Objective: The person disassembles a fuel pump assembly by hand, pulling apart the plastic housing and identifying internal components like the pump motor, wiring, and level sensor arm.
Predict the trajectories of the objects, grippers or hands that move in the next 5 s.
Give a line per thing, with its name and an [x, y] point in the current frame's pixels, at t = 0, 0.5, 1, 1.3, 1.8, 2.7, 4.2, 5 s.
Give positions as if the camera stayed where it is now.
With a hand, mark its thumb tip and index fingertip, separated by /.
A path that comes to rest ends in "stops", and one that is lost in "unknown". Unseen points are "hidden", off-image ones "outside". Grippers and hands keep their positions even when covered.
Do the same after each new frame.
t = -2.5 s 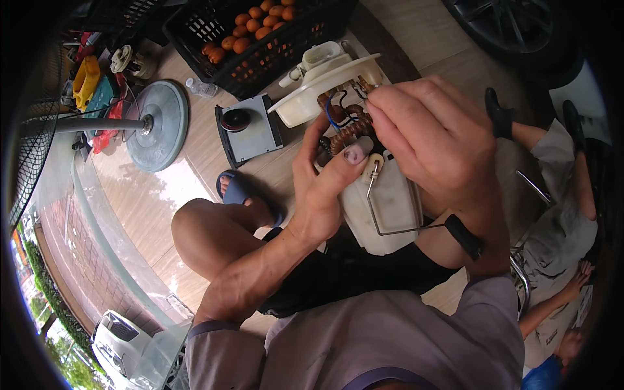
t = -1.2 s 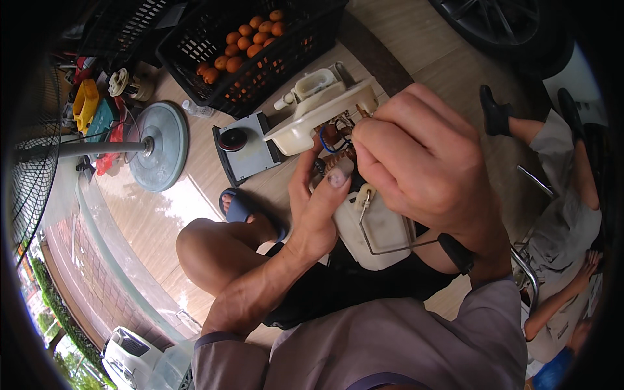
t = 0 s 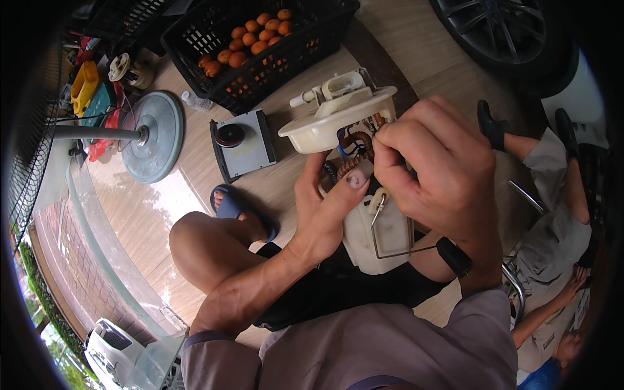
left hand: [360, 174]/[348, 134] [366, 169]/[352, 131] [369, 170]/[354, 132] [363, 166]/[351, 128] [365, 169]/[352, 132] [365, 167]/[352, 132] [368, 168]/[354, 136] [354, 159]/[348, 139]
right hand: [397, 138]/[393, 137] [401, 141]/[397, 137] [401, 140]/[397, 135] [399, 139]/[397, 134] [400, 140]/[399, 138] [396, 141]/[398, 138] [401, 139]/[401, 134] [384, 136]/[384, 125]

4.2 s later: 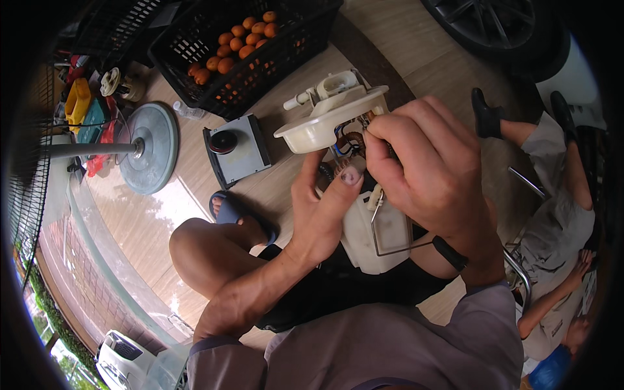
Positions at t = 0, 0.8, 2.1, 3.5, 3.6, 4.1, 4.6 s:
white plastic fuel pump assembly: [363, 183] [354, 180] [350, 186] [362, 200] [362, 200] [358, 202] [352, 207]
left hand: [355, 167]/[341, 135] [340, 159]/[336, 139] [327, 170]/[335, 138] [349, 176]/[353, 155] [351, 175]/[354, 155] [346, 175]/[350, 156] [339, 181]/[343, 161]
right hand: [388, 135]/[386, 131] [369, 134]/[368, 122] [361, 133]/[354, 85] [379, 138]/[377, 106] [382, 138]/[379, 106] [380, 137]/[379, 105] [373, 147]/[374, 115]

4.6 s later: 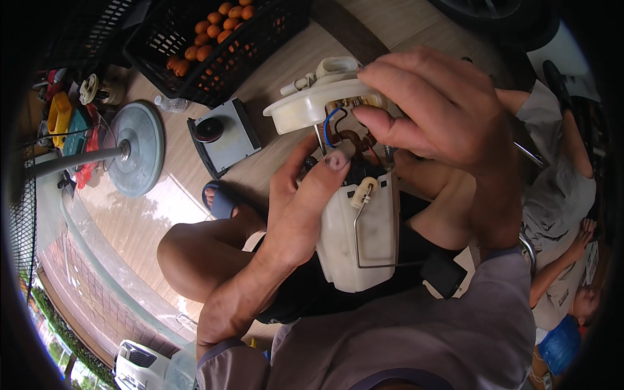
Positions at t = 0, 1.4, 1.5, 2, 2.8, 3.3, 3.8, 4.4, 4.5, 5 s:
white plastic fuel pump assembly: [353, 180] [340, 175] [340, 171] [347, 169] [345, 171] [343, 178] stops
left hand: [336, 152]/[337, 133] [305, 151]/[329, 128] [305, 149]/[329, 125] [312, 144]/[333, 122] [309, 147]/[333, 125] [308, 155]/[333, 128] [296, 162]/[328, 133] [303, 153]/[328, 130] [306, 154]/[328, 131] [305, 158]/[323, 132]
right hand: [370, 113]/[370, 76] [339, 122]/[339, 68] [342, 116]/[336, 62] [350, 109]/[343, 55] [343, 113]/[343, 55] [381, 106]/[354, 66] [375, 101]/[355, 48] [373, 110]/[333, 67] [371, 110]/[331, 68] [366, 114]/[331, 68]

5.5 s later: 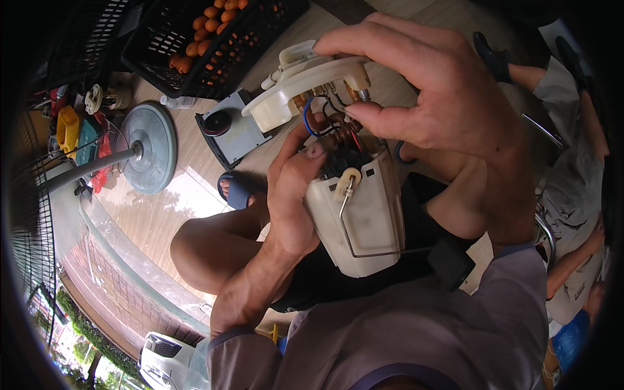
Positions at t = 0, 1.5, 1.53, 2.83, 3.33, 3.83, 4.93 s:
white plastic fuel pump assembly: [345, 168] [334, 160] [334, 158] [322, 163] [300, 140] [262, 133] [243, 145]
left hand: [310, 148]/[326, 117] [303, 157]/[311, 111] [304, 158]/[312, 112] [290, 149]/[307, 116] [258, 128]/[288, 96] [208, 122]/[237, 103] [191, 142]/[217, 105]
right hand: [362, 99]/[320, 50] [353, 94]/[305, 50] [353, 93]/[305, 50] [331, 87]/[292, 38] [361, 80]/[316, 29] [400, 124]/[365, 91] [418, 35]/outside

